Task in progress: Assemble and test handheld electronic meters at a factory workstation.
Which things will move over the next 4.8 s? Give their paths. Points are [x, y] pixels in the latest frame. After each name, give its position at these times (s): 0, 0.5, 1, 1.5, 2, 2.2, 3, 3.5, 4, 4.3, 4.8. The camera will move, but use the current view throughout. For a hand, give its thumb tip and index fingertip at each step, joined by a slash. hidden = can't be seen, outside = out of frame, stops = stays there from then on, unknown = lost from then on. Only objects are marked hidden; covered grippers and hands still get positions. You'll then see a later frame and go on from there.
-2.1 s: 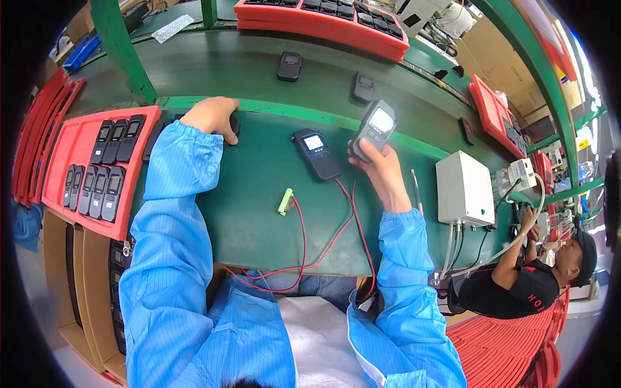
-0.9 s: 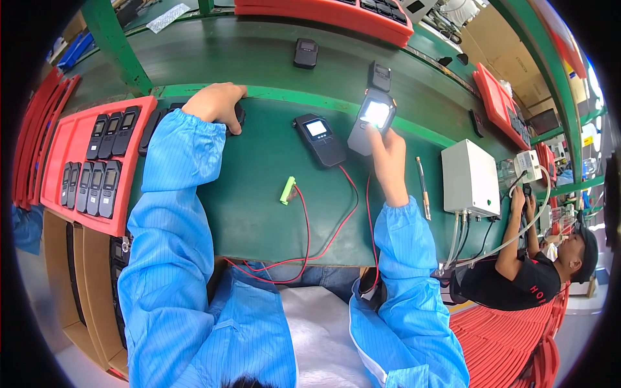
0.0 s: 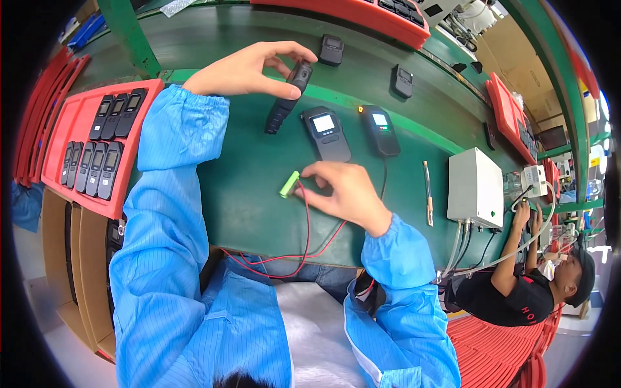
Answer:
black handheld meter: [288, 96] [312, 101] [328, 127] [348, 125] [357, 124] [363, 129] [362, 137] [359, 133] [362, 131] [365, 132] [372, 134]
green dummy battery with red wire: [290, 184] [307, 161] [324, 146] [338, 148] hidden hidden hidden hidden hidden hidden hidden
left hand: [293, 97]/[314, 64] [311, 94]/[335, 57] [330, 123]/[358, 87] [348, 130]/[368, 82] [360, 136]/[379, 84] [364, 144]/[382, 93] [359, 159]/[387, 102] [358, 150]/[379, 102] [362, 149]/[380, 100] [365, 149]/[382, 97] [368, 148]/[387, 97]
right hand: [306, 187]/[311, 175] [304, 181]/[316, 172] [326, 156]/[340, 158] [325, 158]/[344, 156] [325, 157]/[341, 141] [324, 157]/[341, 135] [331, 161]/[331, 135] [340, 149]/[340, 139] [342, 149]/[341, 145] [343, 149]/[343, 142] [345, 150]/[346, 143]

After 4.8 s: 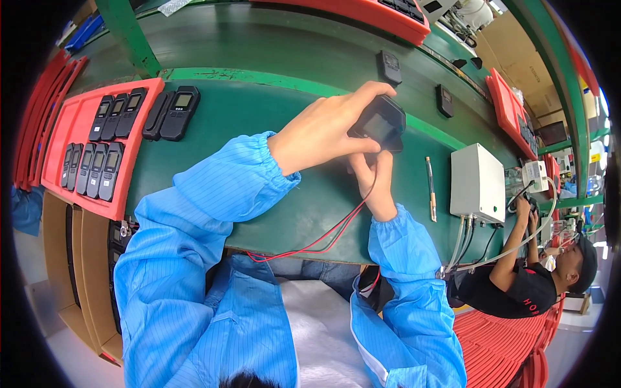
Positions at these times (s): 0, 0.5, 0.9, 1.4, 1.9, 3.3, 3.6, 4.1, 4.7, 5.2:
black handheld meter: [376, 131] [374, 130] [371, 129] [348, 142] [346, 145] [531, 353] [532, 342] [529, 348] [363, 52] [267, 9]
left hand: [372, 144]/[391, 93] [372, 145]/[387, 94] [371, 146]/[385, 95] [354, 107]/[355, 99] [353, 106]/[351, 103] [333, 97]/[329, 100] [333, 100]/[327, 103] [334, 101]/[327, 105] [345, 43]/[361, 52] [266, 4]/[271, 1]
right hand: [348, 147]/[349, 140] [349, 147]/[347, 140] [349, 145]/[348, 141] [340, 149]/[338, 156] [347, 155]/[327, 154] [520, 376]/[561, 301] unknown

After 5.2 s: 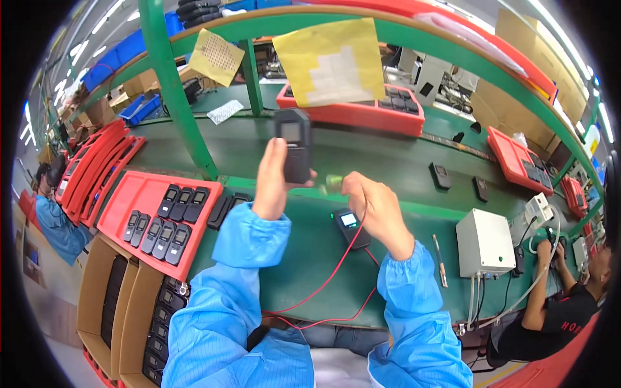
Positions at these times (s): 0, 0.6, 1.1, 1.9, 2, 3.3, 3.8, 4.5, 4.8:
black handheld meter: [293, 145] [231, 4] [248, 38] [284, 114] [325, 147] [369, 164] [322, 194] [305, 218] [309, 256]
green dummy battery with red wire: [333, 183] [347, 194] [368, 183] [336, 178] [336, 175] hidden hidden hidden hidden
left hand: [292, 143]/[294, 138] outside outside [252, 121]/[269, 108] [291, 156]/[309, 141] [359, 203]/[346, 147] [326, 165]/[334, 152] [320, 190]/[324, 186] [323, 239]/[322, 237]
right hand: [348, 179]/[352, 193] [356, 176]/[345, 176] [380, 174]/[366, 165] [336, 186]/[346, 169] [337, 183]/[349, 168] [362, 176]/[385, 152] [331, 211]/[333, 185] [348, 236]/[346, 200] [346, 230]/[351, 207]

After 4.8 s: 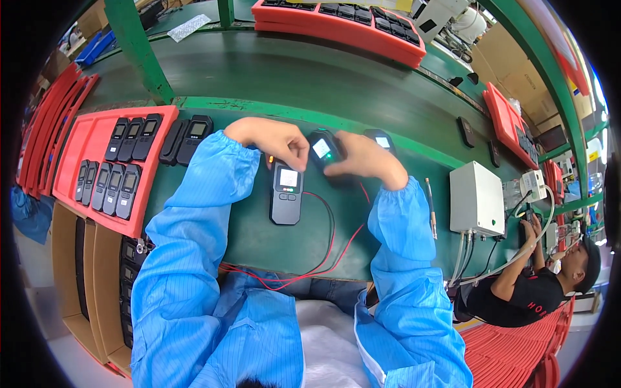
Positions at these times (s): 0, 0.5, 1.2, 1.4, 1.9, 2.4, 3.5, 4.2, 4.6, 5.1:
black handheld meter: [327, 153] [329, 114] [332, 134] [353, 101] [426, 128] stops
black handheld meter: [195, 137] [195, 137] [195, 137] [199, 133] [207, 126] [213, 121] [308, 80] [335, 91] [341, 97] [328, 111]
yellow and green dummy battery with red wire: hidden hidden [291, 130] [288, 131] [288, 131] [288, 131] [312, 99] [317, 112] hidden hidden
left hand: [303, 170]/[301, 168] [321, 95]/[319, 96] [293, 116]/[288, 103] [255, 108]/[249, 82] [230, 135]/[230, 101] [214, 138]/[206, 109] [296, 74]/[298, 51] [305, 85]/[309, 58] [330, 95]/[327, 69] [327, 107]/[321, 87]
right hand: [331, 160]/[338, 133] [339, 102]/[331, 112] [337, 127]/[343, 131] [359, 107]/[359, 111] [303, 137]/[312, 117] [292, 140]/[301, 117] [315, 106]/[315, 92] [303, 124]/[323, 95] [315, 121]/[335, 103] [322, 128]/[336, 114]

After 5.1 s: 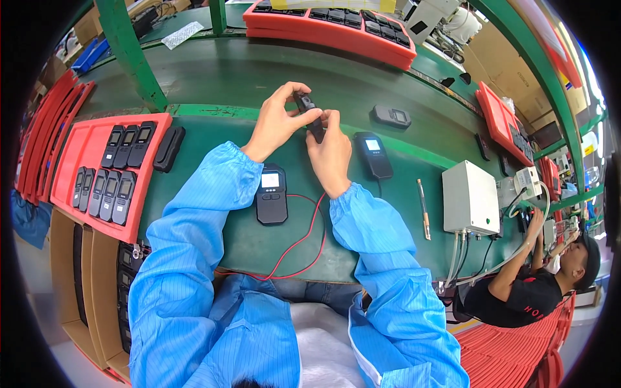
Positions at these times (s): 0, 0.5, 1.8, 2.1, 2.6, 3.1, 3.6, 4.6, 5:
black handheld meter: [375, 155] [375, 155] [375, 155] [375, 155] [375, 155] [375, 155] [375, 155] [359, 136] [351, 136]
black handheld meter: [310, 115] [312, 118] [315, 124] [315, 123] [317, 123] [313, 125] [314, 125] [322, 180] [322, 180]
left hand: [316, 111]/[310, 92] [319, 118]/[310, 96] [319, 122]/[320, 100] [319, 119]/[317, 100] [302, 100]/[307, 103] [302, 99]/[305, 108] [303, 100]/[307, 106] [337, 142]/[333, 141] [339, 133]/[333, 134]
right hand: [311, 133]/[325, 119] [315, 129]/[325, 117] [319, 137]/[331, 135] [318, 136]/[331, 136] [318, 129]/[323, 140] [315, 131]/[321, 142] [316, 132]/[320, 143] [369, 125]/[358, 129] [371, 124]/[354, 122]

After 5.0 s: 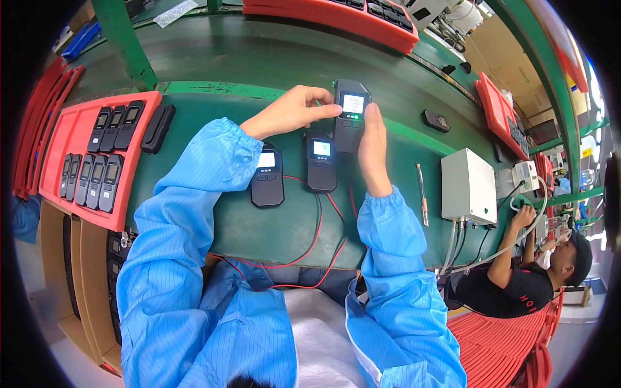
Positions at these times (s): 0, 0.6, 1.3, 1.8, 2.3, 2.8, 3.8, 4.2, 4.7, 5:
black handheld meter: [351, 115] [340, 100] [295, 71] [310, 60] stops
black handheld meter: hidden hidden hidden hidden hidden hidden hidden [145, 245] [235, 177] [263, 142]
yellow dummy battery with red wire: hidden [365, 108] [348, 121] [352, 121] [341, 118] [343, 117] [337, 113] [341, 107] [286, 134] [284, 138]
left hand: [340, 112]/[332, 114] [333, 93]/[329, 95] [290, 89]/[283, 67] [208, 75]/[195, 65] [144, 117]/[128, 113] [119, 245]/[113, 243] [175, 239]/[155, 219] [162, 242]/[135, 227] [250, 200]/[206, 168] [273, 166]/[225, 102]
right hand: [374, 104]/[356, 101] [371, 109]/[370, 107] [342, 128]/[354, 108] [346, 124]/[363, 123] [338, 123]/[351, 118] [339, 119]/[350, 115] [334, 120]/[347, 115] [339, 115]/[342, 111] [289, 148]/[295, 129] [288, 153]/[294, 129]

